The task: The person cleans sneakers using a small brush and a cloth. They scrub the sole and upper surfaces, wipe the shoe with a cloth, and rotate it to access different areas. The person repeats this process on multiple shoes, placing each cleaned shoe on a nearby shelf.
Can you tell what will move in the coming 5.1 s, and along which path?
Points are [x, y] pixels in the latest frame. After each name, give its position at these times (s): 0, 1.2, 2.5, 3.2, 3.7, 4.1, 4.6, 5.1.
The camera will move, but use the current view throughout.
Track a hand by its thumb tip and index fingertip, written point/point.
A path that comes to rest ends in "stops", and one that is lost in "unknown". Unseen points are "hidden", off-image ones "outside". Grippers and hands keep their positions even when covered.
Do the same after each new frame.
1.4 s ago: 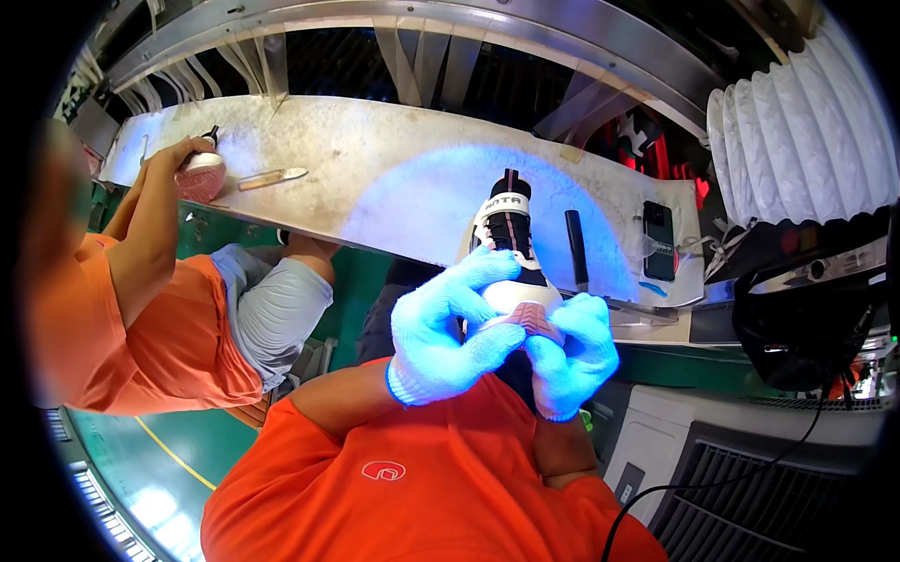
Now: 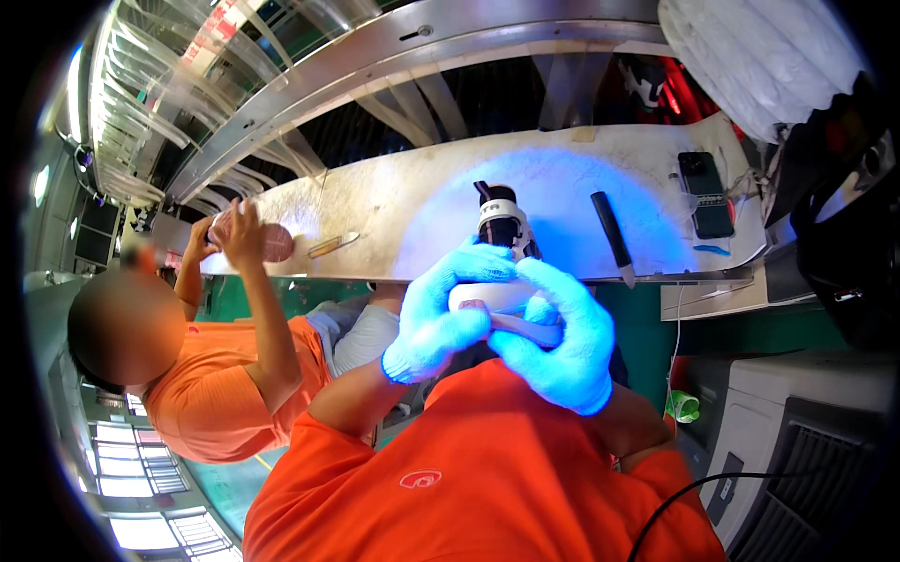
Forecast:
pink, black and white sneaker: [503, 267] [481, 262] [463, 225] stops
left hand: [486, 329]/[504, 274] [470, 325]/[463, 272] [440, 270]/[431, 219] [438, 257]/[420, 211] [424, 261]/[415, 211] [434, 243]/[423, 211] [440, 266]/[439, 198] [410, 270]/[420, 213]
right hand: [492, 335]/[520, 267] [446, 323]/[481, 258] [443, 279]/[469, 228] [462, 286]/[495, 256] [460, 274]/[494, 240] [443, 269]/[474, 224] [475, 275]/[509, 228] [479, 278]/[510, 229]

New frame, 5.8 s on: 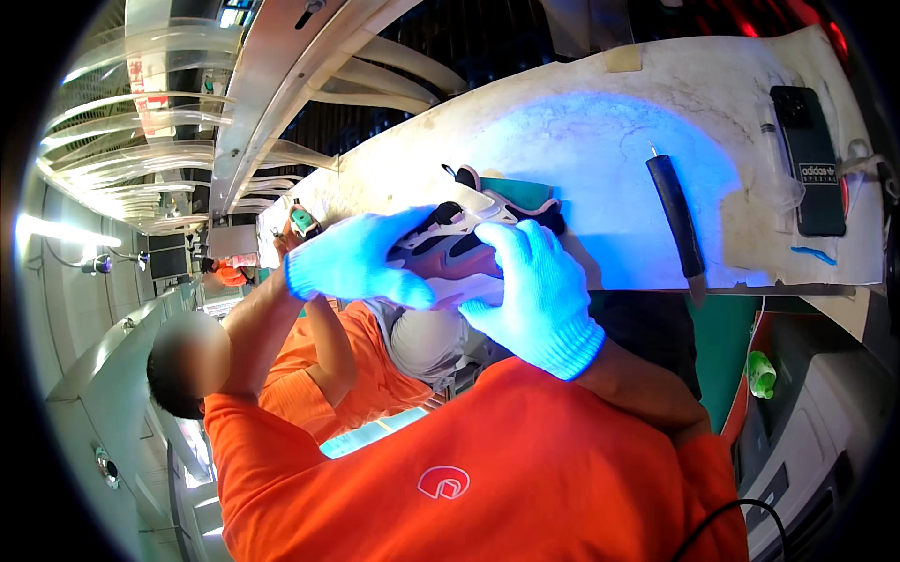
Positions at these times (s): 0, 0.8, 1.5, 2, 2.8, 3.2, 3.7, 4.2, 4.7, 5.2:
pink, black and white sneaker: [464, 246] [461, 289] [535, 265] [566, 324] [486, 363] [499, 358] [511, 362] [535, 355] [543, 358] [532, 356]
left hand: [433, 309]/[441, 210] [389, 381]/[427, 262] [535, 359]/[519, 300] [578, 372]/[551, 328] [488, 460]/[476, 455] [514, 445]/[510, 454] [530, 433]/[521, 421] [549, 467]/[546, 438] [573, 469]/[555, 454] [562, 471]/[533, 448]
right hand: [470, 299]/[485, 230] [528, 332]/[562, 264] [554, 328]/[598, 245] [510, 441]/[565, 299] [420, 454]/[452, 402] [472, 479]/[506, 429] [496, 480]/[531, 440] [534, 483]/[572, 443] [553, 484]/[580, 424] [567, 493]/[573, 430]

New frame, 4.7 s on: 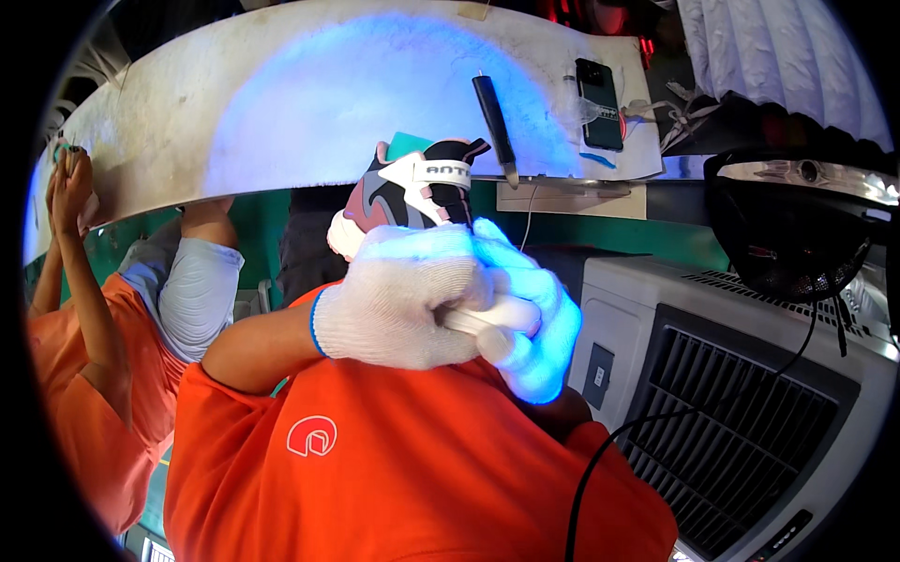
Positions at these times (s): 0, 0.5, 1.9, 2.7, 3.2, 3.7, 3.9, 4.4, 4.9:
pink, black and white sneaker: [422, 218] [419, 209] [386, 213] [377, 133] [412, 146] [389, 151] stops
left hand: [486, 333]/[475, 311] [484, 333]/[463, 301] [397, 306]/[354, 255] [435, 209]/[445, 167] [432, 207]/[445, 139] [363, 209]/[357, 166] [384, 207]/[368, 165] [426, 185]/[400, 137] [446, 182]/[429, 146]
right hand: [480, 353]/[481, 275] [521, 332]/[478, 281] [398, 320]/[433, 224] [416, 229]/[422, 174] [437, 220]/[449, 158] [436, 218]/[453, 148] [435, 218]/[452, 154] [462, 189]/[461, 148] [472, 172]/[479, 129]

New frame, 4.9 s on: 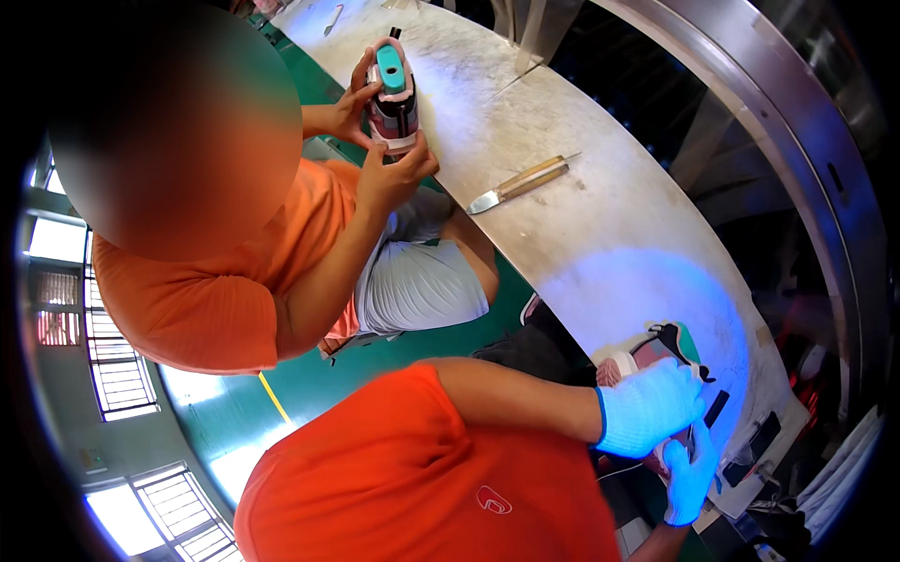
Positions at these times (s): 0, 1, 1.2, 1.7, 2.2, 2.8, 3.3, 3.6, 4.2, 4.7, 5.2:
pink, black and white sneaker: [652, 377] [655, 380] [654, 377] [652, 373] [667, 403] [667, 413] [662, 402] [667, 394] [664, 394] [657, 396] [654, 386]
clear plastic syringe: [741, 438] [741, 438] [741, 438] [741, 438] [741, 438] hidden hidden hidden hidden [643, 229] hidden
left hand: [658, 439]/[672, 409] [664, 450]/[671, 430] [666, 444]/[676, 419] [663, 440]/[672, 417] [636, 424]/[656, 396] [652, 425]/[672, 399] [658, 432]/[684, 408] [669, 424]/[691, 404] [660, 429]/[680, 406] [652, 430]/[680, 403] [642, 417]/[664, 391]
right hand: [671, 444]/[693, 410] [675, 439]/[688, 414] [676, 441]/[688, 416] [674, 438]/[684, 418] [705, 449]/[718, 447] [747, 414]/[766, 409] [763, 411]/[771, 419] [755, 443]/[750, 426] [758, 424]/[761, 427] [642, 213]/[658, 207] [712, 426]/[721, 404]

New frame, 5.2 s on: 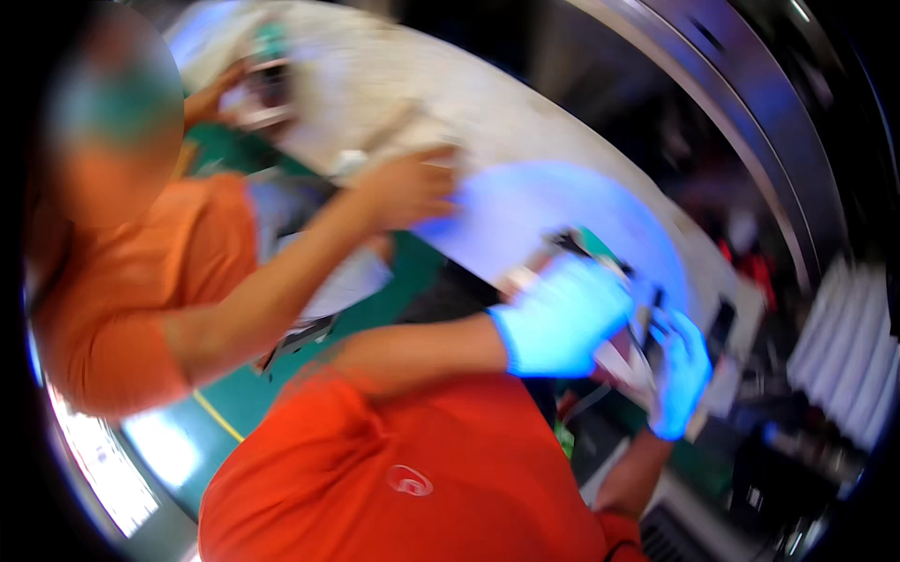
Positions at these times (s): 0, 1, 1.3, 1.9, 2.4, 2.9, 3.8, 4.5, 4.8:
pink, black and white sneaker: [591, 309] [585, 308] [605, 290] [660, 286] [695, 328] [694, 348] [705, 380] [701, 385] [675, 405]
left hand: [589, 344]/[603, 312] [527, 253]/[551, 226] [573, 282]/[622, 232] [659, 323]/[668, 248] [672, 343]/[697, 267] [658, 371]/[695, 298] [680, 394]/[714, 341] [658, 385]/[684, 346] [639, 441]/[691, 414]
right hand: [669, 335]/[672, 313] [632, 365]/[655, 347] [686, 283]/[655, 274] [717, 326]/[710, 266] [720, 389]/[749, 278] [678, 426]/[733, 301] [716, 453]/[744, 330] [714, 404]/[745, 360] [706, 448]/[729, 377]

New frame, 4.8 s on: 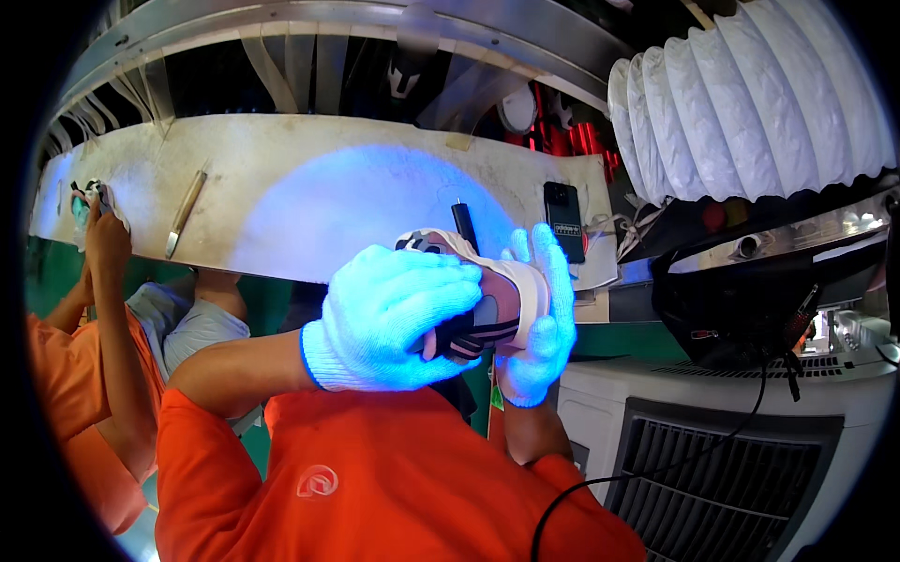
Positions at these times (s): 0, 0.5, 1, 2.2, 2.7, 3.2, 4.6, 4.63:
pink, black and white sneaker: [471, 292] [477, 306] [431, 303] [353, 268] [347, 250] [351, 251] [327, 262] [326, 262]
black-handled knife: hidden hidden hidden [476, 225] [436, 220] [418, 222] [390, 237] [391, 236]
left hand: [462, 349]/[476, 289] [469, 374]/[480, 333] [441, 377]/[429, 349] [350, 348]/[293, 206] [334, 335]/[311, 189] [362, 337]/[336, 182] [343, 329]/[316, 215] [342, 329]/[316, 214]
right hand: [544, 317]/[546, 238] [595, 349]/[542, 265] [534, 352]/[496, 318] [461, 222]/[498, 195] [479, 168]/[462, 176] [498, 161]/[447, 178] [477, 160]/[434, 173] [477, 161]/[436, 172]

